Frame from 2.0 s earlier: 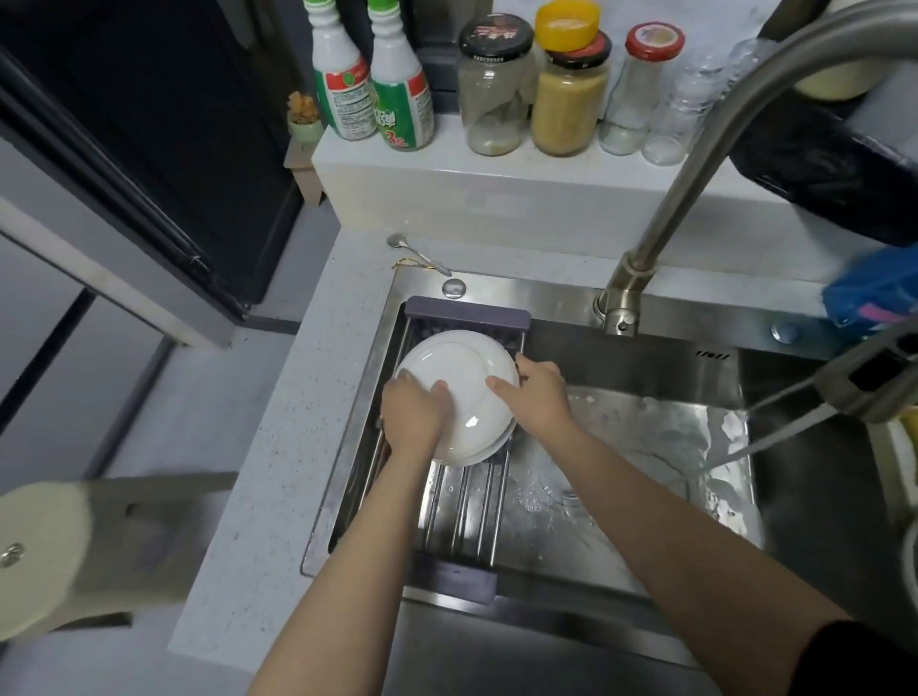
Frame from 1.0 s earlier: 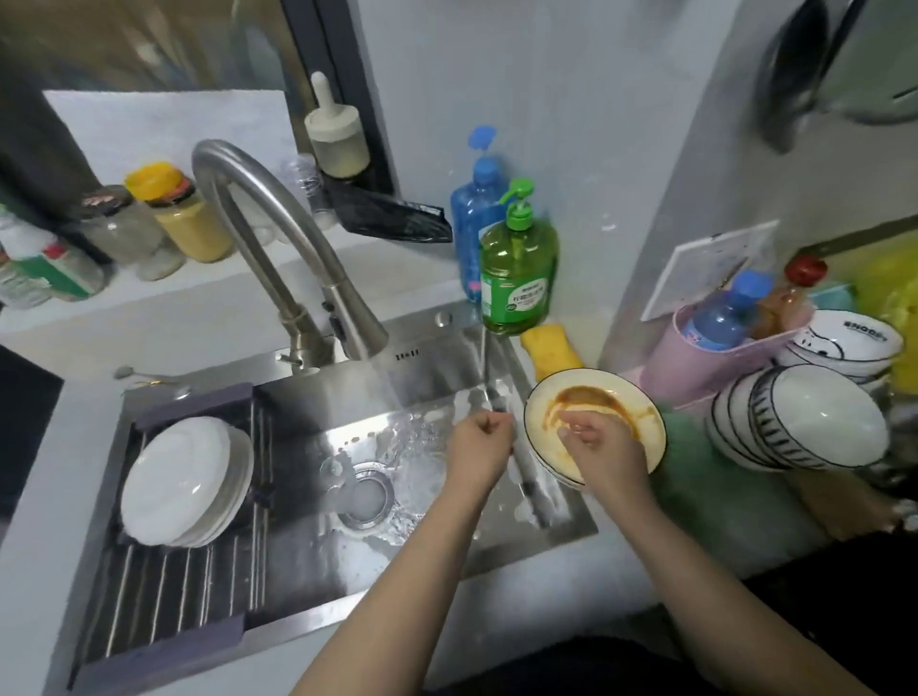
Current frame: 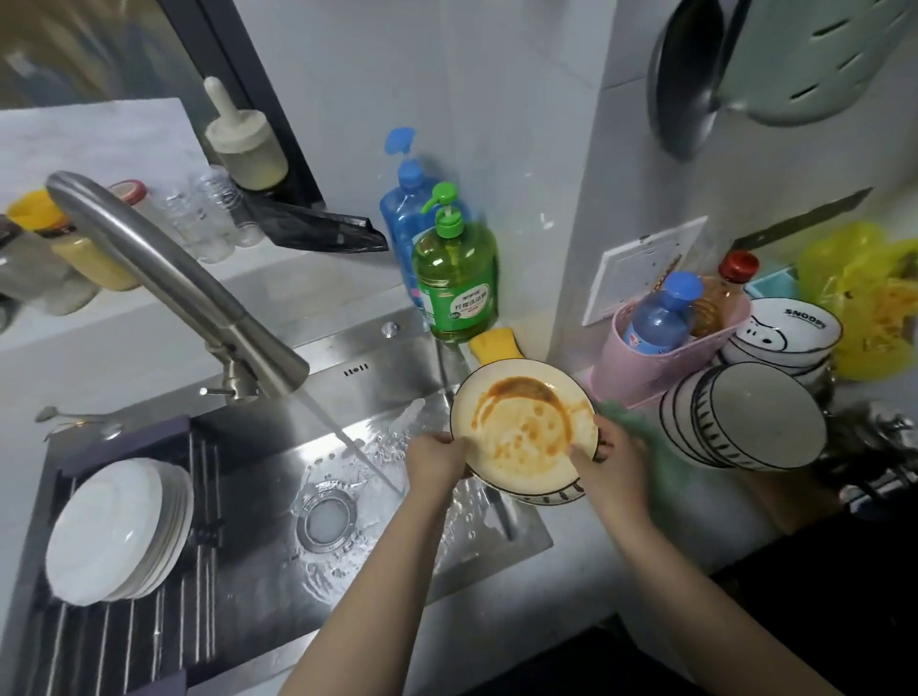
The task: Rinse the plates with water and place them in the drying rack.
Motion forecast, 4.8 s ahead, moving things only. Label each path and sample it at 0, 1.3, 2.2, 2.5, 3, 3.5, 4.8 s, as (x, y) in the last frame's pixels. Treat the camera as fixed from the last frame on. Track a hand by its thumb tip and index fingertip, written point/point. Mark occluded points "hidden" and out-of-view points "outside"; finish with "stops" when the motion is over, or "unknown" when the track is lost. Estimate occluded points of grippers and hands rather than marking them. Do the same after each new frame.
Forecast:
white deep plate with black rim: (524, 426) (361, 466) (373, 475) (390, 490) (376, 505) (375, 501) (388, 498)
left hand: (471, 451)/(468, 455) (269, 440)/(290, 443) (284, 448)/(306, 451) (292, 448)/(320, 464) (277, 465)/(300, 484) (274, 468)/(301, 488) (288, 455)/(308, 466)
right hand: (560, 446)/(577, 418) (308, 502)/(296, 494) (297, 508)/(305, 483) (314, 482)/(329, 457) (329, 478)/(338, 448) (286, 510)/(285, 486) (352, 480)/(360, 453)

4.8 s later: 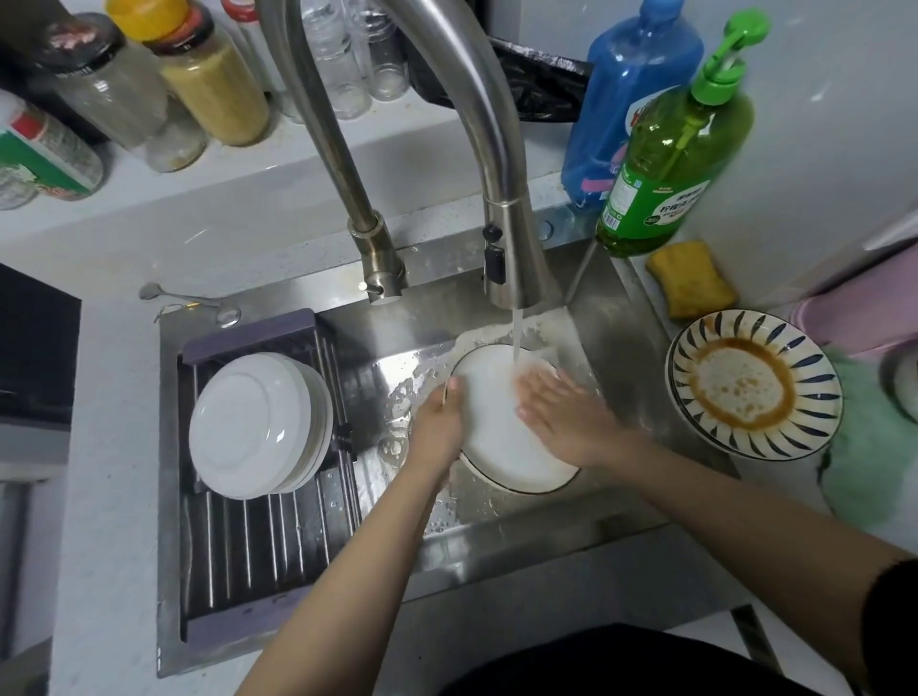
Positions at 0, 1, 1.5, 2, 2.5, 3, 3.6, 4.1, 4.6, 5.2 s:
white deep plate with black rim: (516, 419) (520, 424) (517, 388) (521, 383) (518, 397) (510, 400) (509, 404) (512, 409) (490, 408) (464, 405)
left hand: (453, 370)/(460, 381) (454, 377)/(459, 378) (443, 352)/(468, 370) (489, 334)/(487, 318) (505, 342)/(513, 331) (480, 326)/(502, 332) (482, 313)/(479, 347) (495, 409)/(501, 391) (458, 407)/(461, 392) (437, 399)/(441, 386)
right hand: (520, 405)/(516, 374) (532, 406)/(513, 373) (529, 463)/(510, 436) (527, 380)/(523, 356) (529, 375)/(520, 362) (518, 385)/(512, 366) (526, 400)/(511, 377) (504, 337)/(504, 344) (500, 330)/(506, 347) (519, 329)/(511, 348)

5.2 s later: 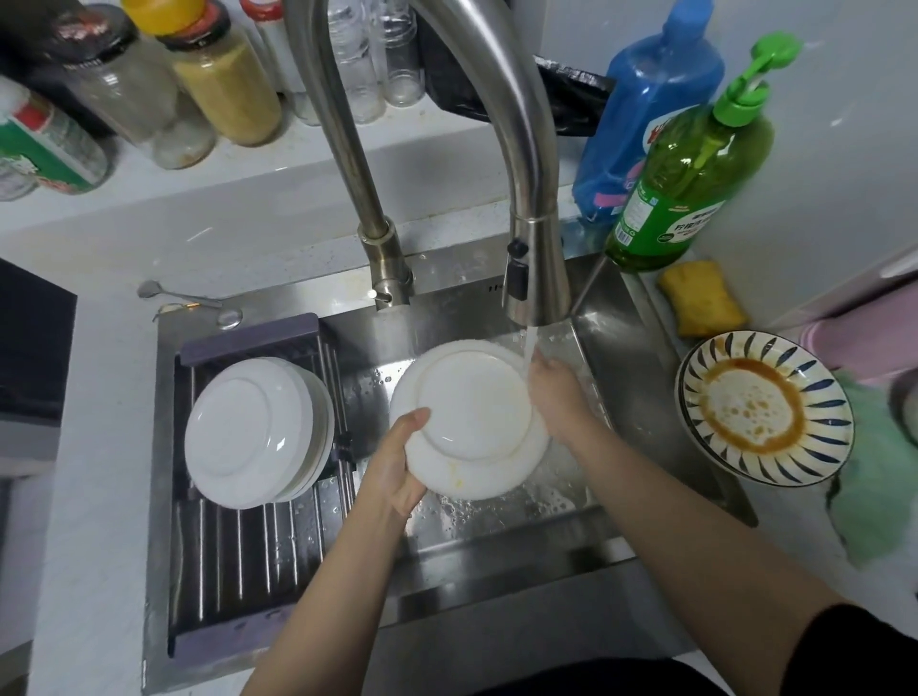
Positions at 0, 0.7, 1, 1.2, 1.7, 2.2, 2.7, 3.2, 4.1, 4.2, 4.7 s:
white deep plate with black rim: (470, 419) (465, 406) (462, 391) (469, 386) (476, 379) (472, 394) (507, 420) (553, 417) (534, 407) (541, 407) (556, 409)
left hand: (444, 413)/(447, 398) (440, 404)/(443, 392) (450, 393)/(454, 385) (463, 388)/(469, 381) (471, 378)/(478, 370) (467, 395)/(470, 387) (472, 402)/(464, 398) (514, 356)/(524, 346) (503, 355)/(523, 383) (513, 367)/(522, 379) (479, 380)/(496, 379)
right hand: (528, 343)/(519, 361) (541, 349)/(527, 370) (544, 348)/(538, 353) (478, 379)/(532, 355) (506, 362)/(543, 356) (544, 351)/(533, 364) (538, 376)/(528, 380) (564, 393)/(572, 377) (522, 431)/(532, 410) (530, 427)/(534, 407) (492, 391)/(490, 362)

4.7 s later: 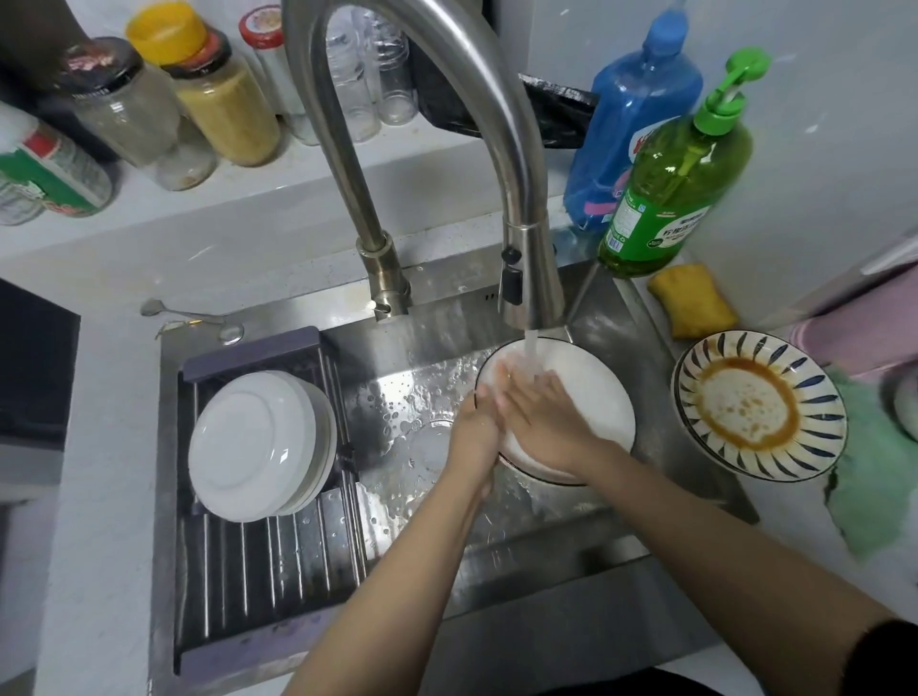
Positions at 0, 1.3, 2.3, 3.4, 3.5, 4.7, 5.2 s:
white deep plate with black rim: (555, 410) (397, 421) (255, 444) (242, 449) stops
blue-striped plate: (757, 405) (757, 405) (757, 405) (757, 405) (757, 405) (759, 406) (716, 375)
left hand: (478, 386)/(496, 385) (301, 390)/(348, 403) (205, 460)/(198, 462) (532, 440)/(523, 440) (601, 430)/(583, 425) (711, 415)/(704, 423) (649, 404)/(644, 403)
right hand: (492, 396)/(489, 368) (455, 456)/(450, 449) (280, 424)/(293, 396) (552, 444)/(543, 429) (619, 436)/(614, 414) (809, 445)/(818, 415) (791, 396)/(797, 353)

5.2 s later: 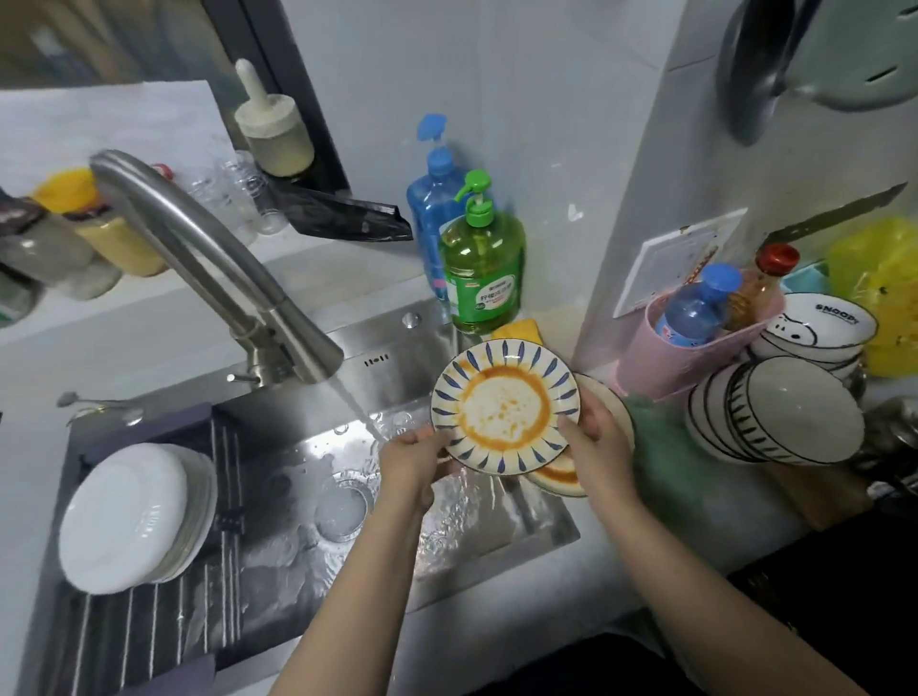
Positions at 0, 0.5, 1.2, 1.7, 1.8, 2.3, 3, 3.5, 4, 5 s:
blue-striped plate: (505, 408) (371, 433) (349, 433) (385, 442) (389, 453) (380, 473) (395, 482) (380, 476) (358, 469) (387, 454)
left hand: (453, 438)/(445, 437) (306, 437)/(324, 439) (275, 429)/(301, 424) (315, 436)/(350, 434) (310, 429)/(351, 438) (311, 448)/(341, 463) (312, 445)/(342, 469) (304, 445)/(334, 465) (287, 439)/(316, 456) (332, 418)/(357, 435)
right hand: (558, 418)/(563, 383) (405, 440)/(412, 395) (361, 465)/(360, 437) (372, 470)/(379, 438) (366, 474)/(368, 444) (321, 505)/(314, 479) (322, 487)/(318, 458) (323, 495)/(320, 469) (353, 493)/(363, 480) (363, 482)/(365, 470)

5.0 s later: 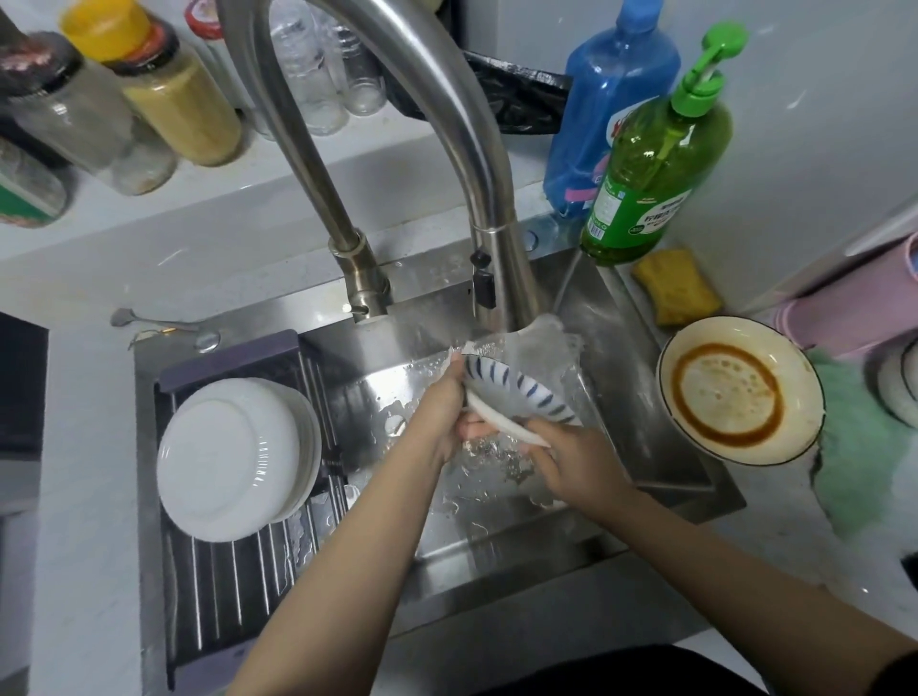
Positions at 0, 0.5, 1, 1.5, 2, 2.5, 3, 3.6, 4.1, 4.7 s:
blue-striped plate: (519, 402) (510, 420) (507, 436) (511, 437) (498, 420) (465, 407) (474, 402) (491, 419) (528, 412) (520, 404)
left hand: (464, 360)/(494, 381) (492, 377)/(490, 349) (494, 367)/(507, 361) (482, 350)/(495, 375) (438, 380)/(464, 386) (464, 405)/(473, 400) (478, 417)/(476, 401) (457, 425)/(467, 413) (493, 399)/(490, 359) (466, 365)/(494, 376)
right hand: (520, 441)/(511, 423) (530, 405)/(518, 394) (518, 420)/(509, 406) (522, 431)/(512, 410) (543, 388)/(521, 391) (488, 422)/(525, 394) (520, 369)/(540, 356) (526, 394)/(513, 385) (542, 399)/(553, 381) (515, 447)/(504, 434)

